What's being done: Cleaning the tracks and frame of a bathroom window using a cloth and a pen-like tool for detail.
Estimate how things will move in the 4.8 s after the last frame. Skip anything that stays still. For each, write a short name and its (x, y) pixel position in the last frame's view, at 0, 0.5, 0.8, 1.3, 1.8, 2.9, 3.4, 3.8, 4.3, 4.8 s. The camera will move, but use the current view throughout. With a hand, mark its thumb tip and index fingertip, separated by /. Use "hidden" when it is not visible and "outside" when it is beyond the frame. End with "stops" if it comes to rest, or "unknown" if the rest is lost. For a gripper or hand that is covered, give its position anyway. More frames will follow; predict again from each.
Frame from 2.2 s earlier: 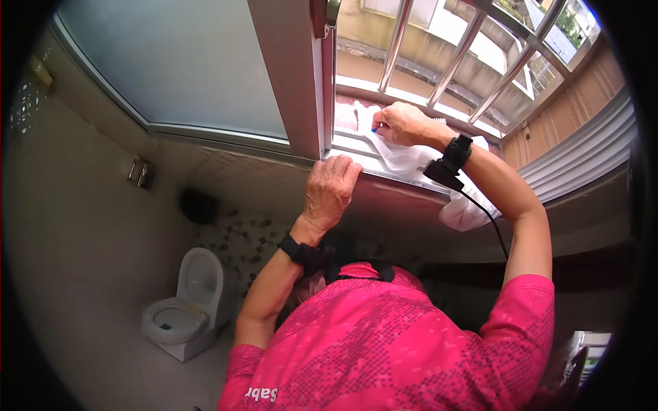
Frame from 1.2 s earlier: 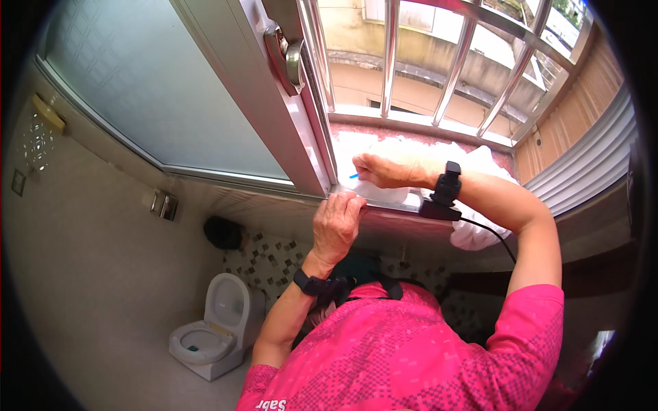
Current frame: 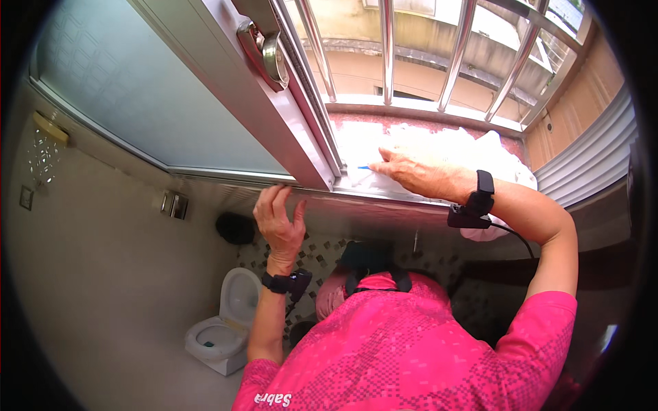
white cleaning cloth: (458, 156) (454, 157) (450, 151) (447, 179) (463, 185) (455, 154) (454, 163) (450, 162) (442, 152) (458, 162)
blue pen-like brush: (365, 167) (372, 169) (376, 171) (391, 171) (415, 171) (367, 169) (369, 177) (371, 183) (400, 190) (364, 183)
left hand: (306, 201)/(296, 190) (340, 204)/(347, 193) (334, 199)/(342, 192) (333, 201)/(343, 196) (332, 200)/(342, 194) (334, 198)/(345, 192) (312, 196)/(307, 191) (309, 198)/(306, 193) (335, 197)/(337, 188) (338, 197)/(337, 193)
right hand: (396, 169)/(372, 162) (367, 165)/(355, 165) (401, 172)/(385, 169) (411, 165)/(389, 170) (431, 168)/(425, 167) (372, 175)/(373, 171) (356, 183)/(355, 180) (396, 191)/(394, 188) (415, 191)/(421, 186) (380, 183)/(378, 178)

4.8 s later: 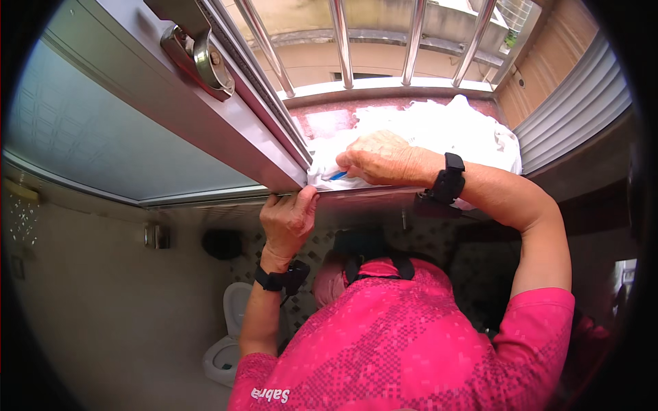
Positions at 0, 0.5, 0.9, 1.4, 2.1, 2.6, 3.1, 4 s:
white cleaning cloth: (432, 134) (432, 135) (421, 135) (412, 133) (433, 136) (455, 135) (454, 127) (474, 156)
blue pen-like brush: (338, 176) (408, 169) (334, 180) hidden hidden (352, 157) (395, 152) (448, 131)
left hand: (314, 195)/(313, 192) (314, 194)/(312, 192) (316, 194)/(312, 191) (311, 198)/(300, 196) (323, 195)/(325, 188) (326, 195)/(327, 189) stops
right hand: (355, 172)/(351, 167) (414, 173)/(405, 167) (346, 173)/(331, 171) (404, 178)/(402, 177) (450, 171)/(450, 169) (362, 163)/(357, 154) (403, 161)/(406, 151) (447, 137)/(451, 128)

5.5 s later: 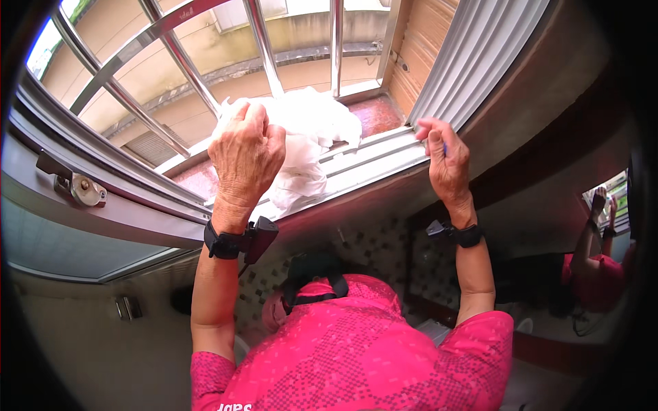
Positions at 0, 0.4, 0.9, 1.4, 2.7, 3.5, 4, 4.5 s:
white cleaning cloth: (296, 139) (304, 120) (289, 145) (290, 137) (340, 126) (344, 123) (333, 128) (351, 134)
blue pen-like brush: (444, 150) (414, 188) (407, 184) (412, 186) (406, 194) (400, 202) stops
left hand: (269, 125)/(260, 125) (308, 150)/(297, 147) (297, 193)/(305, 186) (339, 172)/(336, 171) (392, 153)/(410, 149) (398, 151)/(411, 146) (380, 162)/(380, 152) (384, 138)/(397, 131)
right hand: (426, 130)/(419, 123) (405, 173)/(401, 168) (400, 166)/(396, 163) (404, 170)/(400, 165) (397, 179)/(394, 177) (391, 190)/(389, 186) (398, 190)/(395, 185) (392, 189)/(390, 184)

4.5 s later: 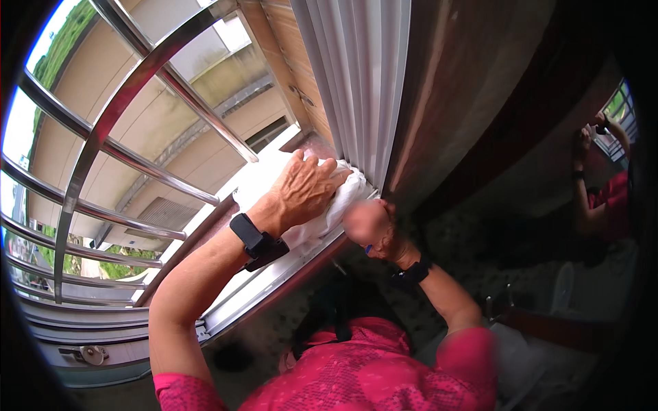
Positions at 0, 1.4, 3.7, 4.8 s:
white cleaning cloth: (293, 195) (284, 190) (316, 172) hidden
left hand: (331, 186)/(344, 170) (343, 174)/(336, 166) (354, 160)/(352, 151) unknown
right hand: (359, 234)/(353, 233) (355, 226)/(355, 228) (356, 218)/(361, 220) (358, 223)/(360, 220)

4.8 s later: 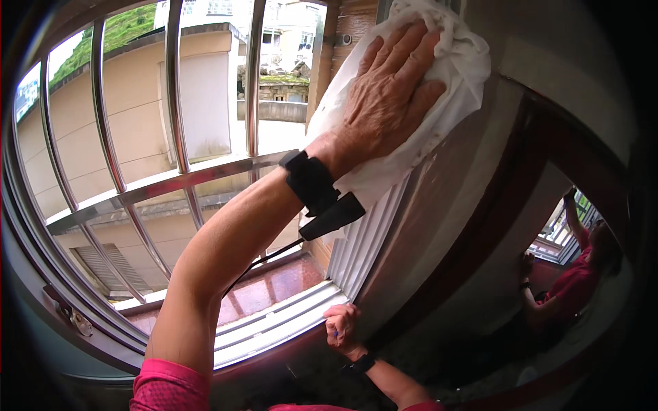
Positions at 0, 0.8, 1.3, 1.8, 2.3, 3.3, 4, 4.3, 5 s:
white cleaning cloth: (411, 113) (391, 120) (381, 141) (386, 134) (358, 233) (226, 331) (205, 322) (209, 322) (212, 346)
blue pen-like brush: (338, 334) hidden hidden hidden hidden hidden (314, 380) (311, 389) (310, 322)
left hand: (426, 93)/(427, 41) (451, 54)/(433, 15) (433, 72)/(407, 30) (426, 50)/(417, 20) (374, 199)/(373, 185) (231, 337)/(210, 334) (272, 355)/(273, 343) (265, 337)/(267, 324) (216, 285)/(211, 283)
right hand: (328, 321)/(330, 320) (326, 322)/(327, 320) (329, 319)/(329, 319) (326, 321)/(328, 321) (330, 317)/(331, 317) (289, 326)/(286, 311) (331, 315)/(317, 335) (306, 340)/(303, 350) (316, 335)/(311, 342)

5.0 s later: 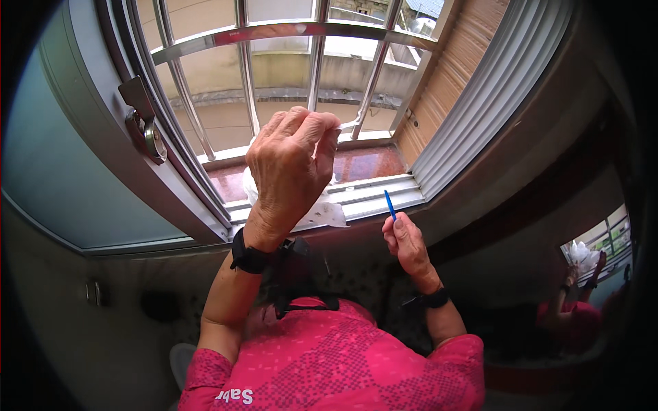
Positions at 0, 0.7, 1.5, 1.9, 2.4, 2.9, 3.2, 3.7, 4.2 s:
white cleaning cloth: (303, 200) (288, 184) (305, 193) (332, 184) (324, 196) (315, 189) (316, 196) (310, 194) (328, 192)
blue pen-like brush: (391, 207) (387, 209) (383, 211) (454, 171) (440, 224) (419, 204) (368, 235) (357, 235) (397, 191)
left hand: (337, 130)/(334, 126) (380, 192)/(392, 173) (349, 198)/(349, 193) (274, 153)/(283, 137) (380, 198)/(374, 195) (351, 209)/(350, 205) (339, 243)/(338, 230) (346, 224)/(336, 215) (387, 221)/(392, 212)
right hand: (396, 220)/(381, 229) (388, 199)/(374, 205) (371, 228)/(380, 221) (435, 179)/(439, 183) (418, 211)/(425, 210) (414, 216)/(409, 223) (378, 243)/(372, 253) (366, 245)/(360, 250) (400, 215)/(394, 207)

